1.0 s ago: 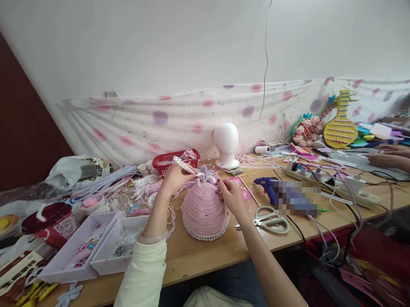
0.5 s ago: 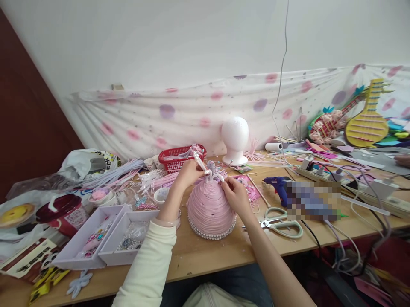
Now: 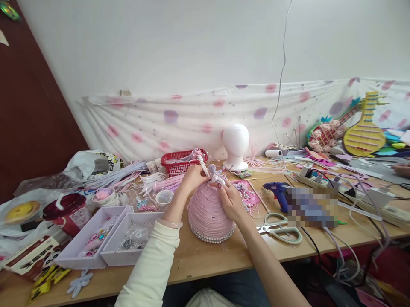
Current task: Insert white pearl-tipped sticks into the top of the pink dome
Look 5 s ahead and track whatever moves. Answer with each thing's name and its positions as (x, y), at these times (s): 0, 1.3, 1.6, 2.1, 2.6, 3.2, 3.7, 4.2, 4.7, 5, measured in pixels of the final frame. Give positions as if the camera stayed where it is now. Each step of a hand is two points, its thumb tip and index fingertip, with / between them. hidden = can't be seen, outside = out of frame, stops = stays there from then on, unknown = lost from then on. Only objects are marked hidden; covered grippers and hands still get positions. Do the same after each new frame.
white pearl-tipped stick: (203, 165) (204, 167) (205, 168) (204, 167) (179, 196) (192, 215) (193, 219) stops
blue hot glue gun: (277, 192) (277, 192) (277, 192) (277, 192) (278, 190) (280, 197) (246, 236) (247, 238) (245, 245) (246, 242)
left hand: (208, 179)/(211, 177) (209, 177)/(212, 178) (209, 178)/(213, 177) (207, 175)/(212, 175) (189, 194)/(187, 191) (195, 219)/(191, 213) (195, 221)/(192, 218) stops
right hand: (219, 186)/(209, 190) (213, 190)/(206, 186) (224, 189)/(218, 192) (228, 193)/(225, 197) (271, 191)/(282, 198) (270, 193)/(267, 198) (241, 234)/(238, 258) (238, 240)/(239, 258) (235, 247)/(234, 256) (236, 246)/(234, 254)

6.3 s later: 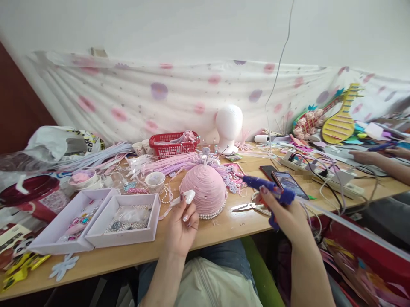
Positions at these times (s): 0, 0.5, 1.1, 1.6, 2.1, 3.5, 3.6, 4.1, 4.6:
white pearl-tipped stick: (184, 198) (171, 147) (180, 144) (187, 141) (196, 142) (199, 142) (199, 145) stops
blue hot glue gun: (270, 191) (267, 171) (267, 174) stops
left hand: (189, 195)/(185, 196) (188, 152)/(182, 151) (189, 151)/(189, 150) (192, 151)/(194, 150) (199, 153)/(200, 154) (202, 155)/(203, 157) stops
right hand: (259, 189)/(256, 198) (257, 171)/(259, 180) (211, 163)/(215, 163) (209, 148)/(212, 152) (209, 148)/(211, 152) (215, 159)/(213, 156) (223, 164)/(219, 160) (247, 174)/(242, 175) unknown

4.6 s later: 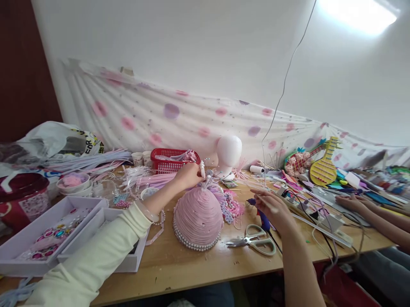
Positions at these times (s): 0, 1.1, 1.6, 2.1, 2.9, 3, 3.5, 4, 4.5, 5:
thin wooden stick: hidden (241, 201) (234, 198) stops

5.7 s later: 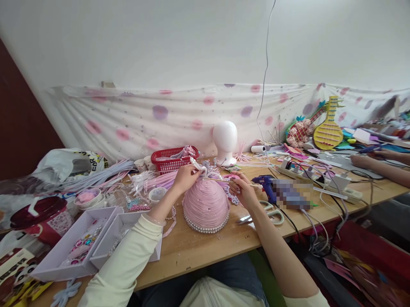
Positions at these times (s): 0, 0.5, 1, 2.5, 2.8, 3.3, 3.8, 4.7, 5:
right hand: (233, 179)/(233, 173) (232, 182)/(233, 173) (233, 178)/(234, 172) (230, 177)/(232, 179) (229, 178)/(235, 185) (228, 180)/(238, 187) stops

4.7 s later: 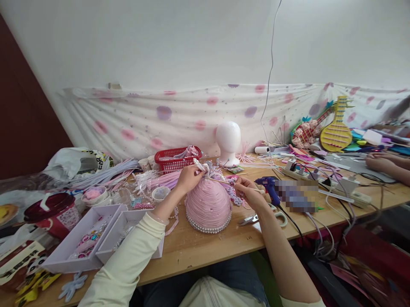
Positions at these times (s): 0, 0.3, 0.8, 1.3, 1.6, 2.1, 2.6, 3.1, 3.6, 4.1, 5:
right hand: (231, 183)/(240, 188) (232, 185)/(240, 187) (234, 177)/(241, 186) (232, 180)/(240, 187) (231, 181)/(238, 187) (233, 182)/(242, 187) (232, 177)/(239, 187) (230, 181)/(231, 187) (231, 184)/(238, 189) (232, 176)/(235, 185) (231, 181)/(239, 188)

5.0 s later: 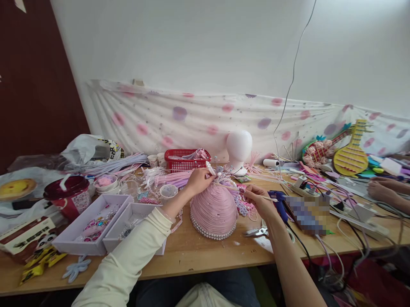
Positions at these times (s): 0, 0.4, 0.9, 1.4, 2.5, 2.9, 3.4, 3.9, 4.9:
thin wooden stick: (249, 194) (250, 194) (246, 204) (253, 188) (245, 190) (246, 190) (246, 190) (245, 190) (248, 183)
left hand: (215, 176)/(217, 176) (214, 176)/(217, 176) (215, 176)/(217, 175) (215, 176)/(217, 175) (215, 175)/(217, 176) (214, 172)/(216, 172) (211, 182)/(211, 187) unknown
right hand: (241, 190)/(247, 198) (242, 192)/(249, 199) (239, 201)/(245, 210) (243, 183)/(237, 189) (230, 184)/(231, 195) (234, 181)/(230, 190) (233, 180)/(229, 191) (236, 179)/(233, 191) (238, 170)/(236, 183)

